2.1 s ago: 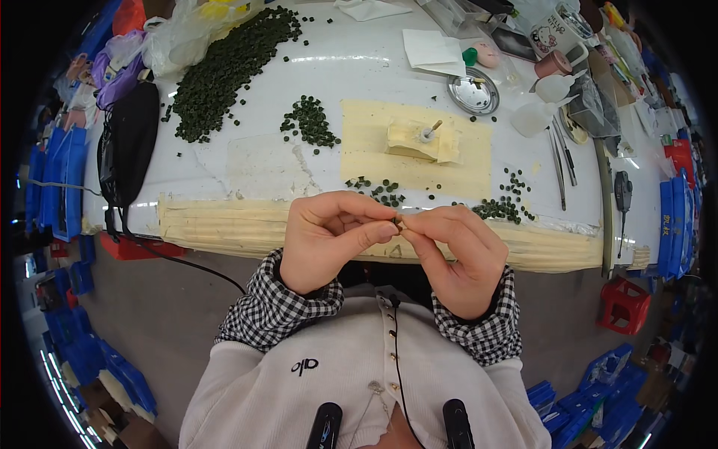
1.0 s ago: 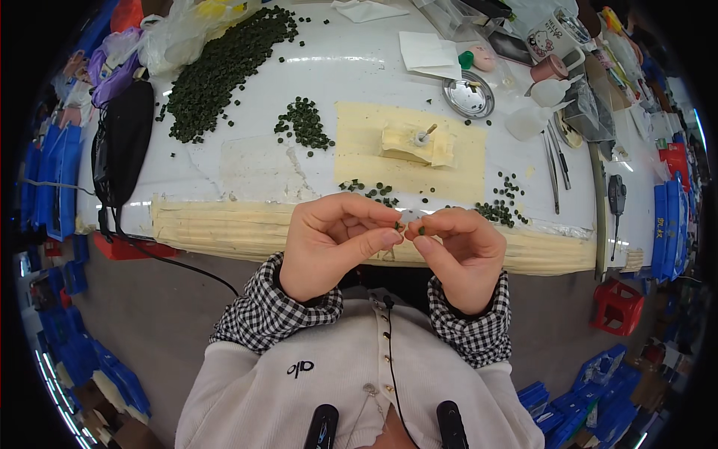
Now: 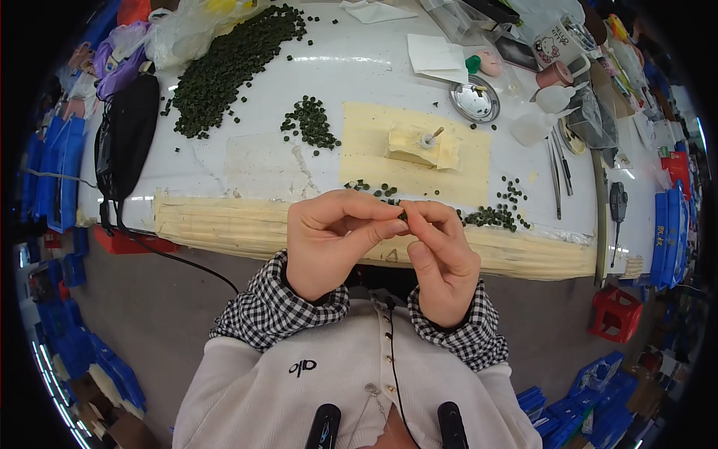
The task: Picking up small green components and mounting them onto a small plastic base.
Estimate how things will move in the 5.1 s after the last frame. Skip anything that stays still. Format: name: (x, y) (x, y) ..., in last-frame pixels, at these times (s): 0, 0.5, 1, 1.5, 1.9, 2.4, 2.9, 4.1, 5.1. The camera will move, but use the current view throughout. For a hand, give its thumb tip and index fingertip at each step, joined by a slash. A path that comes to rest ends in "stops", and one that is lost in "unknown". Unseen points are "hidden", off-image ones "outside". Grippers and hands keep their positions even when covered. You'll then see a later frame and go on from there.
thin needle applicator: (436, 134) (436, 134) (436, 134) (436, 134) (436, 134) (436, 134) (436, 134) (423, 170) (434, 132)
small dark green component: (403, 217) (404, 206) (404, 203) (407, 203) (407, 189) (403, 193) (400, 178) (402, 178) (393, 171)
left hand: (390, 230)/(393, 211) (391, 223)/(395, 200) (390, 217)/(395, 197) (392, 215)/(401, 195) (394, 202)/(399, 184) (389, 204)/(395, 188) (390, 189)/(393, 174) (390, 192)/(396, 172) (381, 180)/(384, 167)
right hand: (411, 245)/(403, 213) (418, 238)/(411, 204) (420, 233)/(410, 203) (421, 228)/(413, 199) (423, 218)/(415, 185) (416, 226)/(407, 191) (456, 155)/(464, 127) (436, 163)/(436, 156) (416, 195)/(410, 163)

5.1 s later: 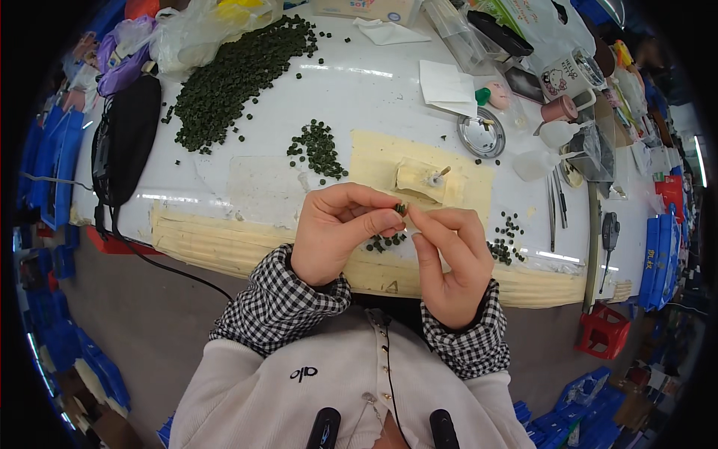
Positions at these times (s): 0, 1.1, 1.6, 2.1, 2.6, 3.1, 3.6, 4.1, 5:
small dark green component: (401, 209) (395, 212) (364, 231) hidden hidden hidden hidden hidden hidden
small dark green component: hidden hidden hidden hidden hidden (379, 247) (387, 261) stops
left hand: (389, 216)/(392, 203) (384, 221)/(386, 206) (351, 236)/(352, 227) (320, 183)/(314, 181) (346, 231)/(367, 225) (369, 255)/(376, 229) (370, 269)/(377, 251) stops
right hand: (421, 233)/(419, 204) (446, 235)/(449, 210) (440, 239)/(444, 234) (438, 248)/(443, 240) (412, 265)/(413, 251) (404, 271)/(404, 256) (402, 268)/(403, 255) (402, 271)/(404, 259) (401, 274)/(400, 261)

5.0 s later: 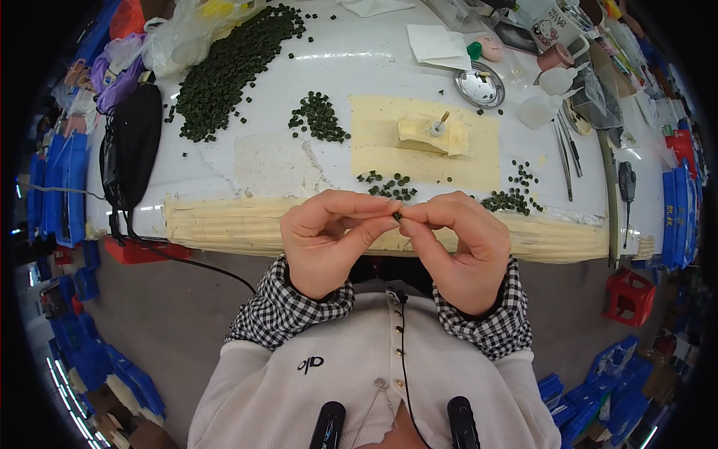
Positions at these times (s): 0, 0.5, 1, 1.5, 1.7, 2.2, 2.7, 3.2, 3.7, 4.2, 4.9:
small dark green component: (397, 216) (390, 204) (400, 206) (413, 213) (412, 212) (408, 215) (409, 208) (410, 211) (411, 201) (411, 187) (406, 174)
left hand: (382, 225)/(381, 201) (378, 214)/(385, 186) (387, 216)/(395, 194) (398, 227)/(403, 208) (396, 224)/(401, 205) (394, 224)/(400, 202) (392, 219)/(399, 199) (396, 222)/(401, 203) (396, 213)/(403, 191) (395, 198)/(404, 180) (393, 187)/(400, 169)
right hand: (413, 225)/(409, 209) (420, 221)/(416, 199) (426, 217)/(425, 196) (420, 220)/(422, 204) (419, 223)/(419, 206) (416, 229)/(411, 209) (415, 229)/(412, 204) (419, 228)/(412, 206) (418, 220)/(413, 199) (418, 208)/(413, 182) (469, 137)/(475, 118)

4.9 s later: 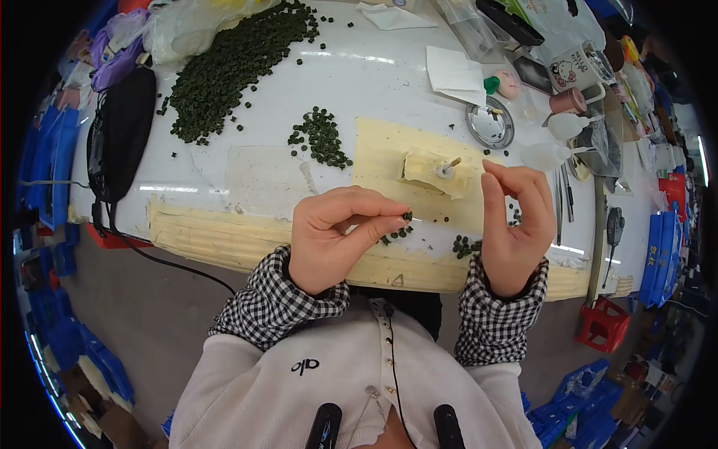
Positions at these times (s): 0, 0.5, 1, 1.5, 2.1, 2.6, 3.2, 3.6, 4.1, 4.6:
thin needle applicator: (453, 164) (487, 195) (434, 216) (461, 170) (448, 162) stops
small dark green component: (407, 216) (409, 214) (411, 219) (410, 217) (406, 212) (406, 218) (402, 227) (366, 225) (348, 162) hidden
left hand: (391, 227)/(402, 210) (392, 226)/(401, 209) (395, 227)/(405, 211) (394, 227)/(403, 211) (389, 223)/(398, 206) (392, 226)/(402, 212) (387, 235)/(394, 220) (352, 226)/(358, 216) (337, 174)/(336, 164) (346, 226)/(361, 215)
right hand: (475, 184)/(485, 166) (493, 192)/(500, 182) (444, 209)/(443, 199) (479, 166)/(483, 164) (416, 239)/(416, 207) (414, 241)/(412, 213) (453, 234)/(457, 211) (461, 249)/(466, 241) (443, 247)/(449, 241) (446, 247)/(454, 244)

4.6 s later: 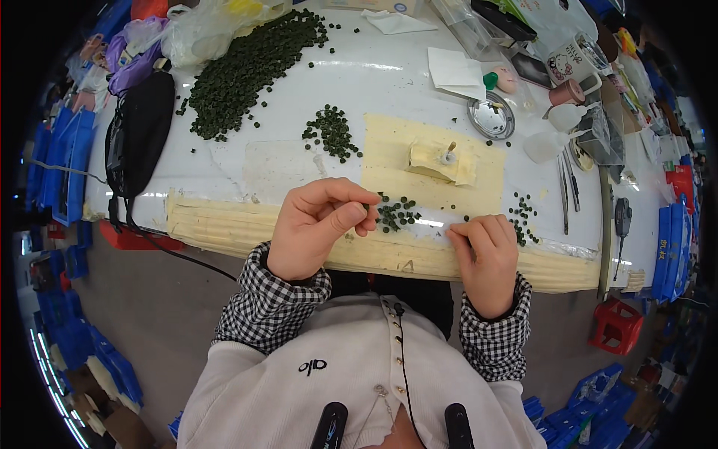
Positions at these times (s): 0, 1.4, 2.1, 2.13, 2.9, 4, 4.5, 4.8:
small dark green component: (366, 208) (405, 235) (407, 238) (407, 238) (406, 225) (424, 233) (429, 227) (429, 228)
left hand: (357, 208)/(371, 197) (392, 242)/(388, 206) (394, 248)/(390, 218) (393, 248)/(389, 218) (391, 236)/(402, 216) (412, 243)/(420, 225) (407, 226)/(424, 221) (408, 225)/(424, 228)
right hand: (454, 235)/(462, 231) (421, 245)/(423, 226) (422, 249)/(424, 234) (422, 249)/(424, 234) (430, 240)/(435, 224) stops

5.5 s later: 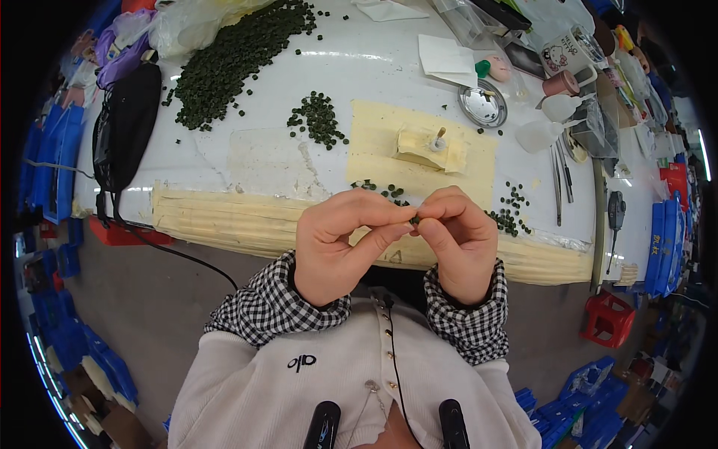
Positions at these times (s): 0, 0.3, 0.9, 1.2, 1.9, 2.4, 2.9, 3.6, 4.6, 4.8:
thin needle applicator: (440, 134) (440, 134) (440, 134) (440, 134) (440, 134) (440, 134) (463, 158) (422, 174) (445, 135) (445, 135)
small dark green component: (415, 221) (412, 223) (409, 221) (407, 218) (405, 211) (407, 187) (404, 186) (403, 187) (401, 189) (402, 192)
left hand: (397, 232)/(405, 214) (396, 233)/(403, 215) (392, 234)/(402, 215) (392, 228)/(401, 211) (391, 221)/(400, 205) (382, 194)/(396, 179) (385, 193)/(396, 178) (388, 194)/(397, 178) (382, 194)/(393, 182) (385, 198)/(394, 185)
right hand: (417, 228)/(420, 216) (413, 231)/(419, 217) (417, 230)/(422, 218) (415, 232)/(416, 213) (417, 231)/(413, 207) (457, 145)/(466, 124) (473, 156)/(480, 143) (440, 168)/(437, 166) (409, 198)/(417, 181) (408, 201)/(414, 186)

